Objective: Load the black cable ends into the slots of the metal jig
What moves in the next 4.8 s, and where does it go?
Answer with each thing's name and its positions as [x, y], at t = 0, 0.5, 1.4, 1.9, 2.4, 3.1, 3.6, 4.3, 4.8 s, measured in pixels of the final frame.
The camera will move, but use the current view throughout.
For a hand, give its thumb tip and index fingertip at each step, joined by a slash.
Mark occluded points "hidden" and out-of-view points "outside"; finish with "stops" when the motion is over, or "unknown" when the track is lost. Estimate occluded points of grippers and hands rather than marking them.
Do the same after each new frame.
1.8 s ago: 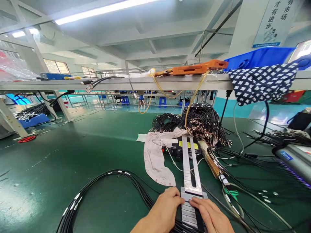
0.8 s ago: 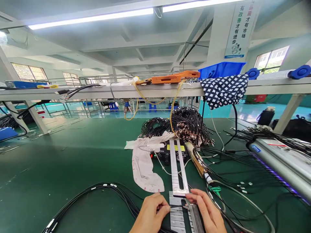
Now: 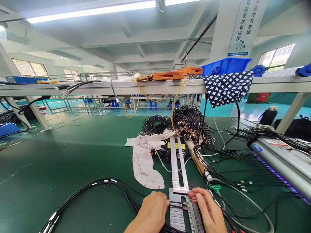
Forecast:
left hand: [165, 199]/[166, 210] [168, 202]/[166, 213] [166, 225]/[170, 225] [168, 211]/[172, 215] [168, 206]/[171, 212] [170, 207]/[175, 210] unknown
right hand: [197, 195]/[191, 193] [192, 204]/[185, 200] [192, 200]/[184, 198] [200, 192]/[193, 193] [200, 193]/[194, 196] [198, 196]/[193, 199] unknown

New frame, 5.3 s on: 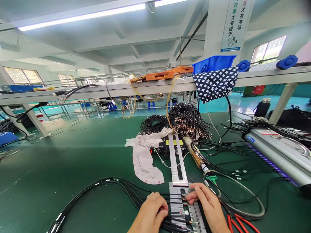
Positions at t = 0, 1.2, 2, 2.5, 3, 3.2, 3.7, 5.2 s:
left hand: [162, 211]/[167, 215] [167, 208]/[172, 213] [171, 212]/[175, 216] [166, 218]/[176, 212] [168, 224]/[171, 223] [169, 213]/[171, 216] [165, 209]/[172, 215] [167, 225]/[173, 225]

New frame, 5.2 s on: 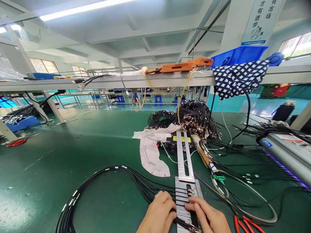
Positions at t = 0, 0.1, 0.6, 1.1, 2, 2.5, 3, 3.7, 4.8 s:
left hand: [171, 213]/[177, 214] [171, 213]/[174, 216] [172, 211]/[175, 212] [173, 203]/[176, 208] [174, 204]/[178, 213] [176, 198]/[175, 208] [176, 208]/[179, 213] [174, 205]/[178, 213] [178, 213]/[181, 215]
right hand: [195, 205]/[187, 201] [198, 198]/[190, 196] [203, 191]/[196, 194] [206, 190]/[201, 196] [205, 194]/[201, 200] [195, 203]/[195, 218] [197, 204]/[196, 220] [206, 195]/[201, 203] [200, 206]/[197, 213]

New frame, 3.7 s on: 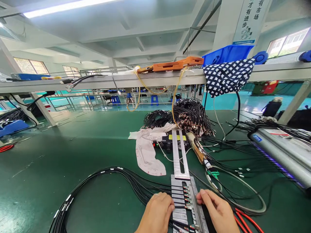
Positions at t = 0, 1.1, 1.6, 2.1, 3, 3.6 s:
left hand: [169, 204]/[174, 211] [174, 212]/[177, 213] [175, 211]/[176, 214] [174, 218]/[178, 211] [168, 208]/[172, 217] [172, 212]/[175, 215]
right hand: [200, 192]/[196, 200] [195, 203]/[192, 210] unknown

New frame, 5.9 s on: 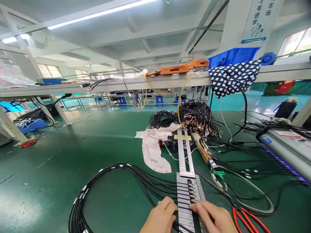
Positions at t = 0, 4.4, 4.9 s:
left hand: [172, 218]/[179, 212] [177, 219]/[183, 221] unknown

